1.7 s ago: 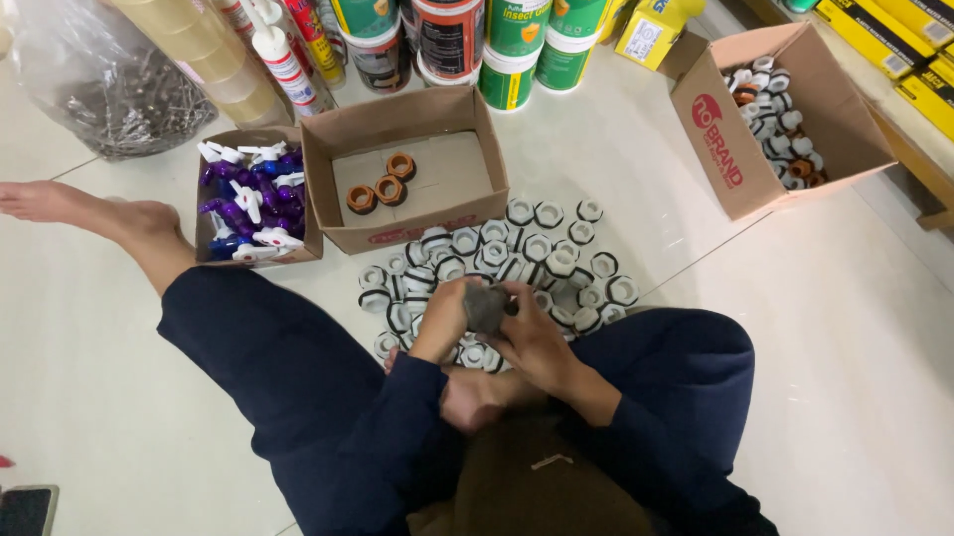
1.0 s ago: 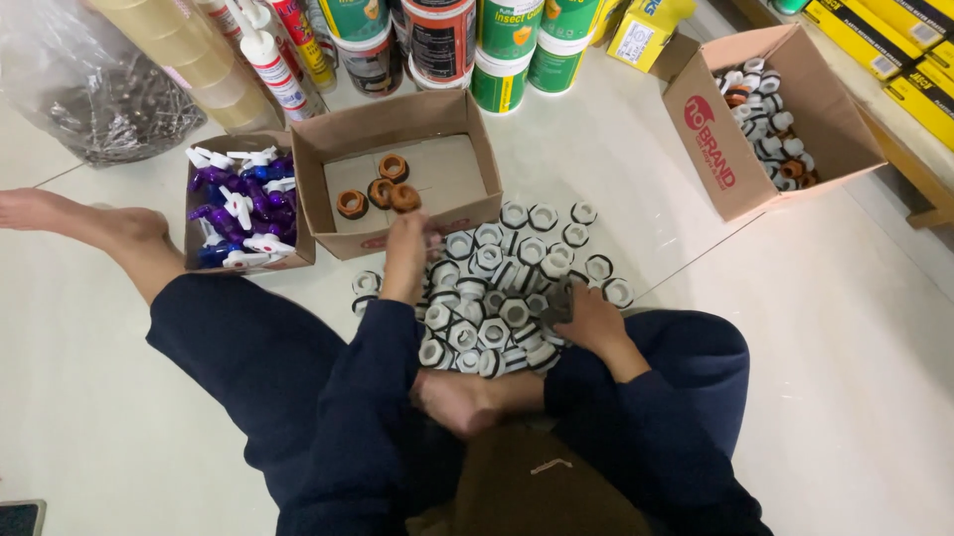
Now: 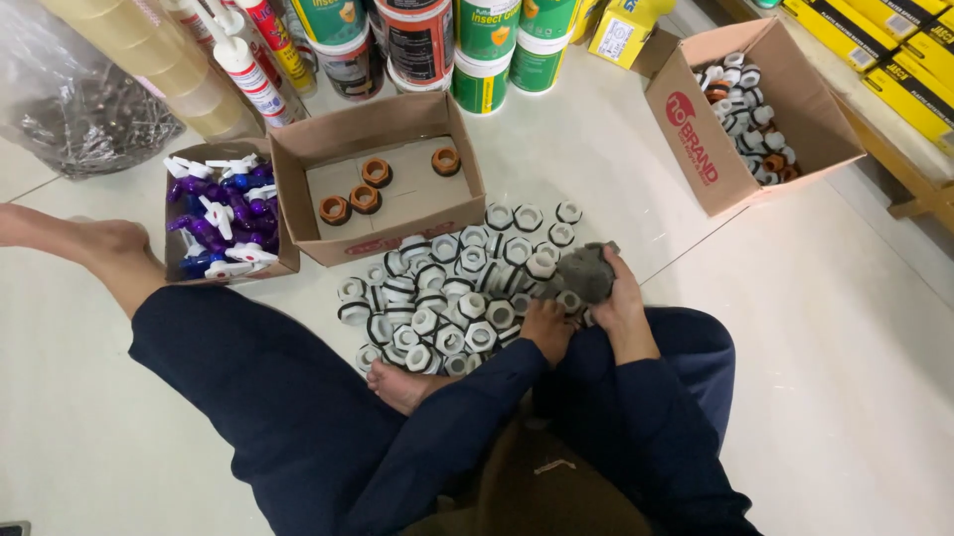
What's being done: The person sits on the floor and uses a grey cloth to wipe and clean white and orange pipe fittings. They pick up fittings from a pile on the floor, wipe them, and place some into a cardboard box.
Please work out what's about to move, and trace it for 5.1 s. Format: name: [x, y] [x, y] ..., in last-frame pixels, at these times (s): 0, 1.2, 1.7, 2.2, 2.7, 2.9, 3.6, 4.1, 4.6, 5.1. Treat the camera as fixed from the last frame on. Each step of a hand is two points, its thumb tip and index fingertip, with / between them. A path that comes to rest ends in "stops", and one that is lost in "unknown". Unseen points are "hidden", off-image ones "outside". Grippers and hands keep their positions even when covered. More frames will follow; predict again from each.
grey cloth: [586, 274] [539, 264] [478, 288] [486, 333] [538, 282] [462, 312] [521, 295] [479, 318] [487, 325] [490, 325]
orange pipe fitting: hidden [466, 293] [448, 286] [430, 279] [473, 303] [472, 303] [466, 302] [464, 300] [472, 321] [485, 309]
left hand: [566, 331]/[561, 330] [442, 273]/[479, 281] [440, 273]/[475, 288] [393, 268]/[431, 263] [443, 269]/[482, 292] [425, 267]/[453, 271] [447, 278]/[474, 279] [459, 292]/[461, 284] [458, 285]/[471, 311] [492, 286]/[492, 305]
right hand: [606, 245]/[591, 247] [523, 273]/[547, 238] [444, 337]/[442, 298] [468, 361]/[463, 336] [511, 294]/[496, 262] [452, 359]/[440, 322] [518, 315]/[514, 291] [491, 360]/[461, 318] [475, 351]/[475, 335] [474, 337]/[484, 316]

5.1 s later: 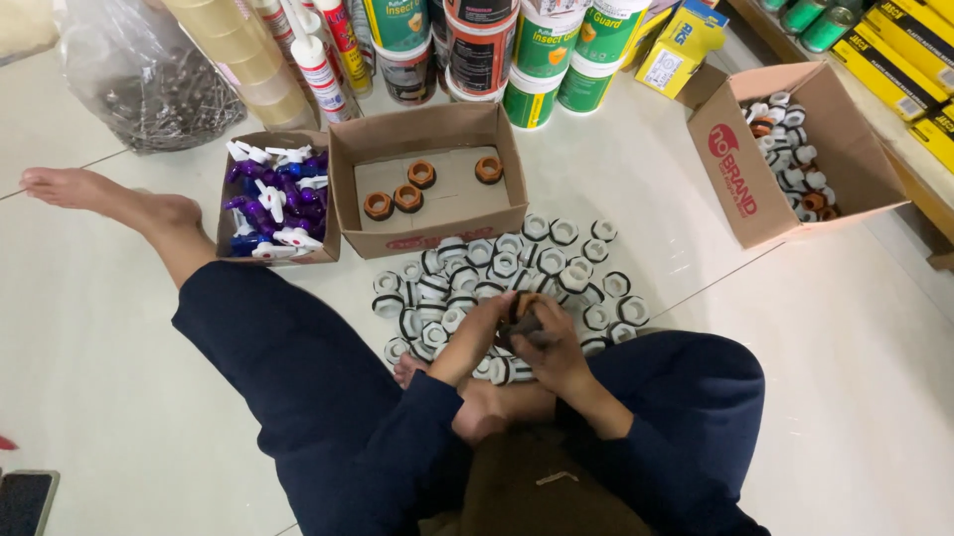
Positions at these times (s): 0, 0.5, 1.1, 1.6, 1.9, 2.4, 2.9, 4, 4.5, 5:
grey cloth: [522, 326] [506, 340] [511, 348] [509, 356] [530, 353] [571, 318] [556, 321] [501, 291] [560, 332] [640, 277]
orange pipe fitting: [520, 310] [512, 323] [504, 324] [509, 334] [515, 338] [499, 326] [488, 304] [509, 307] [421, 202] [416, 212]
left hand: [533, 286]/[527, 306] [525, 293]/[515, 327] [512, 288]/[521, 301] [528, 307]/[518, 336] [526, 301]/[538, 320] [496, 289]/[524, 307] [475, 275]/[500, 292] [530, 315]/[505, 295] [454, 211]/[422, 200] [551, 358]/[540, 330]
right hand: [506, 336]/[516, 318] [511, 354]/[514, 329] [492, 360]/[505, 332] [503, 366]/[505, 334] [538, 366]/[528, 342] [600, 331]/[583, 287] [567, 293]/[570, 279] [537, 286]/[507, 294] [559, 298]/[558, 288] [668, 276]/[678, 262]

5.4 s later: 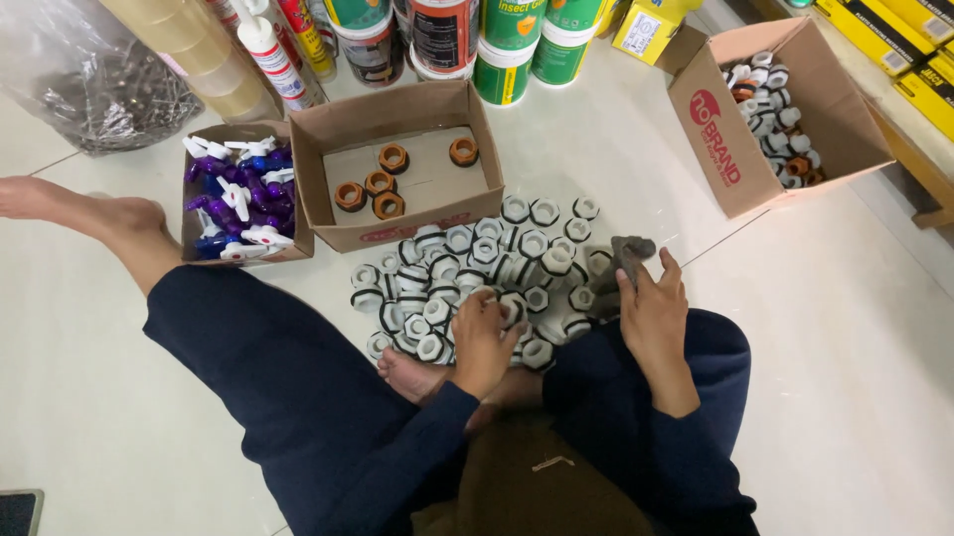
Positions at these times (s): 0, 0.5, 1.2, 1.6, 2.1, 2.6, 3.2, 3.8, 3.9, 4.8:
grey cloth: [620, 274] [469, 297] [510, 320] [515, 299] [516, 327] [512, 284] [573, 321] [563, 314] [564, 314] [516, 330]
white pipe fitting with black ring: [510, 310] [488, 304] [449, 293] [492, 303] [504, 319] [446, 257] [388, 195] [422, 155] stops
white pipe fitting with black ring: hidden hidden hidden hidden hidden hidden hidden [479, 298] [466, 285] [471, 278]
left hand: [524, 323]/[504, 319] [480, 288]/[499, 288] [456, 287]/[447, 272] [502, 308]/[483, 299] [526, 338]/[505, 292] [474, 292]/[500, 289] [380, 196]/[394, 213] [489, 303]/[468, 294] [474, 284]/[455, 283] [451, 261]/[480, 278]
right hand: [621, 272]/[634, 266] [494, 324]/[485, 281] [551, 288]/[533, 287] [521, 291]/[522, 279] [528, 286]/[508, 299] [517, 299]/[519, 284] [592, 287]/[581, 282] [592, 273]/[575, 273] [591, 273]/[573, 274] [548, 312]/[534, 319]

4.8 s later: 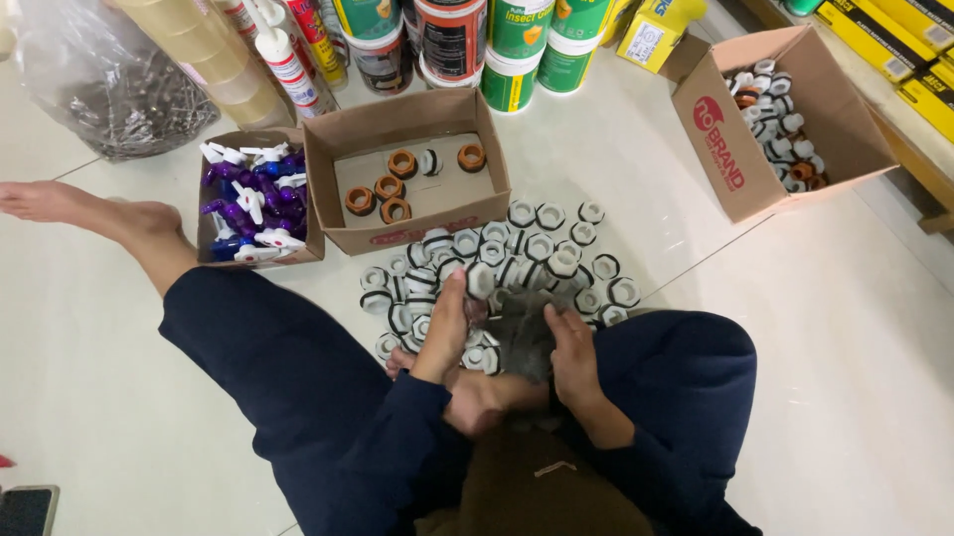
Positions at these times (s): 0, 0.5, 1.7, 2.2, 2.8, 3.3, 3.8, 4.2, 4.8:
grey cloth: [523, 333] [505, 264] [528, 298] [532, 322] [550, 319] [549, 327] [520, 287] [534, 296] [535, 285]
white pipe fitting with black ring: [480, 280] [510, 285] [504, 302] [510, 299] [442, 181] stops
white pipe fitting with black ring: hidden hidden hidden hidden hidden hidden [503, 298] [508, 287] [533, 303]
left hand: [460, 263]/[488, 280] [528, 299]/[504, 274] [486, 279]/[476, 282] [525, 302]/[505, 283] [455, 294]/[450, 287] [452, 312]/[449, 305] [494, 277]/[509, 289] [483, 278]/[503, 292] [547, 323]/[528, 289]
right hand: [555, 315]/[541, 323] [538, 259]/[505, 260] [524, 283]/[540, 270] [544, 309]/[535, 307] [585, 290]/[571, 286] [584, 290]/[572, 288] [530, 289]/[532, 270] [556, 286]/[543, 271] [534, 295]/[529, 284]

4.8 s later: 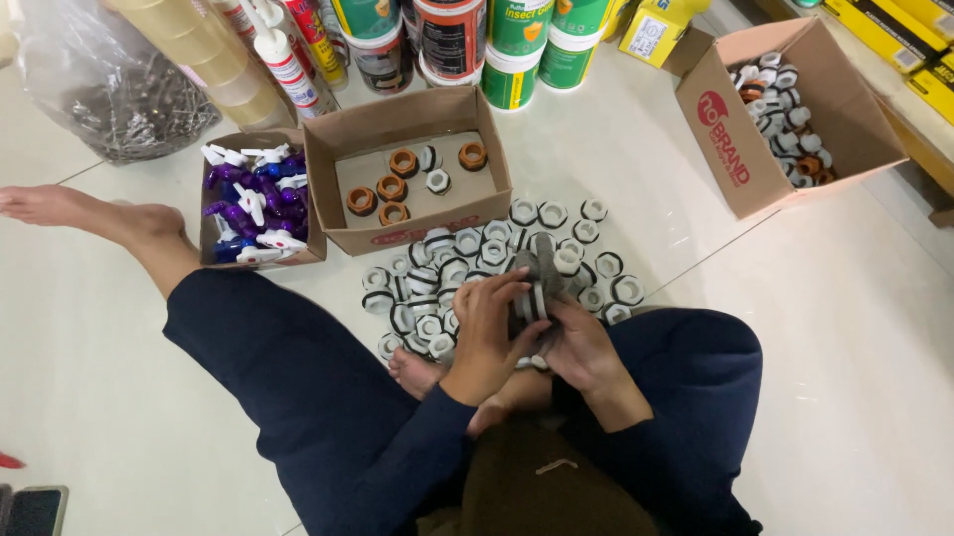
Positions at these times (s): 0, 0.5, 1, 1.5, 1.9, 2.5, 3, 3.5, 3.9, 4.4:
grey cloth: [537, 283] [566, 305] [484, 307] [546, 294] [518, 323] [518, 284] [573, 288] [534, 300] [585, 292] [583, 294]
white pipe fitting with black ring: [534, 301] [535, 314] [512, 307] [491, 300] [491, 303] [503, 288] [466, 246] [426, 200] stops
left hand: [548, 321]/[529, 287] [521, 312]/[524, 288] [498, 303]/[515, 301] [466, 287]/[500, 296] [504, 315]/[480, 289] [504, 264]/[507, 290] [523, 266]/[514, 266] [518, 289]/[513, 296] [493, 299]/[488, 296] [511, 340]/[494, 316]
right hand: [535, 292]/[530, 282] [593, 254]/[580, 252] [502, 319]/[489, 295] [579, 276]/[570, 271] [514, 311]/[515, 317] [525, 313]/[532, 305] [596, 264]/[590, 266] [541, 311]/[537, 294] [603, 275]/[591, 267] [584, 284]/[587, 275]

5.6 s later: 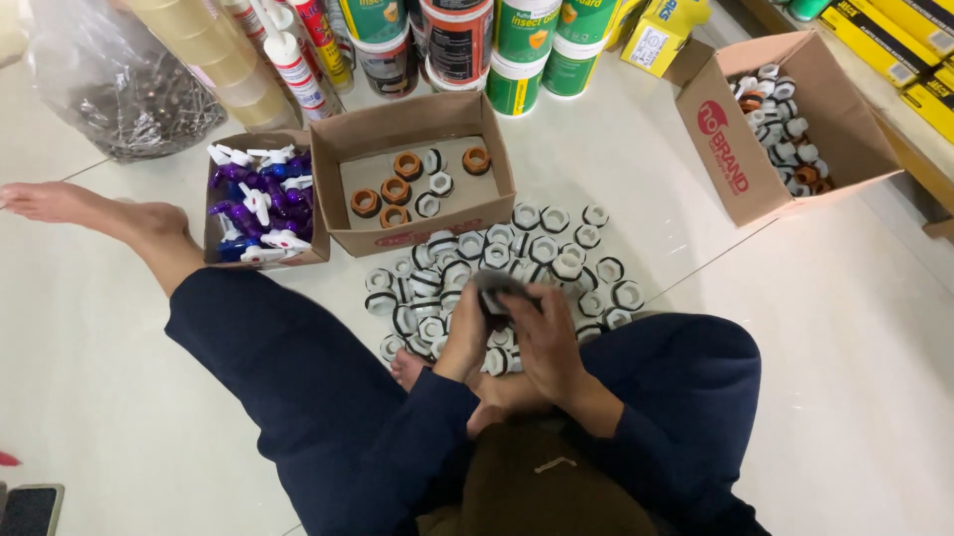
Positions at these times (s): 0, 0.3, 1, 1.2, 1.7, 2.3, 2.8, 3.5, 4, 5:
grey cloth: [504, 292] [538, 322] [543, 319] [528, 283] [530, 308] [499, 303] [504, 283] [517, 365] [575, 299] [566, 322]
white pipe fitting with black ring: [489, 301] [482, 280] [498, 289] [510, 300] [509, 292] [497, 289] [486, 287] [486, 299] [422, 187] [393, 175]
left hand: [479, 275]/[497, 294] [459, 251]/[499, 276] [497, 281]/[481, 277] [499, 288]/[512, 291] [515, 295]/[511, 289] [470, 279]/[505, 285] [460, 265]/[485, 265] [493, 291]/[490, 297] [405, 155]/[404, 184] [494, 317]/[464, 294]
right hand: [513, 310]/[500, 295] [548, 319]/[539, 308] [562, 303]/[549, 297] [526, 307]/[516, 280] [545, 291]/[536, 275] [503, 328]/[486, 312] [503, 316]/[492, 288] [499, 318]/[493, 307] [590, 287]/[581, 271] [586, 311]/[581, 297]

